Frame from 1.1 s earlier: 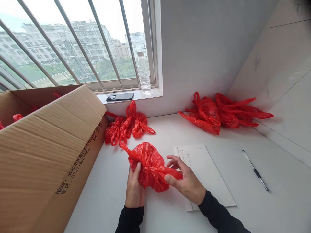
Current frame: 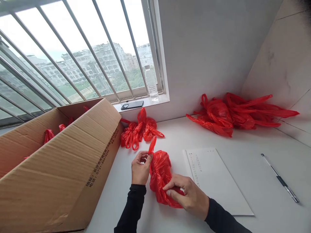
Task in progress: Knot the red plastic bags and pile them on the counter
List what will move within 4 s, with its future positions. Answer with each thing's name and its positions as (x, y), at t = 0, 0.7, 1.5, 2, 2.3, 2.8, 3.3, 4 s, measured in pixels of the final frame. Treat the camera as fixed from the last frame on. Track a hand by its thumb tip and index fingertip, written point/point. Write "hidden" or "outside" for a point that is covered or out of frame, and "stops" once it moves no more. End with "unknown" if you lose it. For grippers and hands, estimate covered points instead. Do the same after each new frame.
knotted red plastic bag: (161, 176) (115, 154) (119, 157) stops
knotted red plastic bag: (216, 126) (216, 126) (208, 120) (184, 134) (156, 165) (175, 181) (177, 182) (179, 177)
left hand: (152, 155)/(151, 156) (126, 149)/(126, 144) (164, 166)/(162, 160) (164, 167)/(168, 162) (147, 166)/(153, 162) (169, 179)/(174, 171) (173, 173)/(173, 167) (171, 171)/(172, 165)
right hand: (170, 193)/(164, 193) (168, 201)/(159, 192) (207, 133)/(204, 128) (191, 140)/(186, 132) (176, 171)/(171, 169) (180, 166)/(175, 157) (184, 161)/(177, 162) (183, 166)/(180, 161)

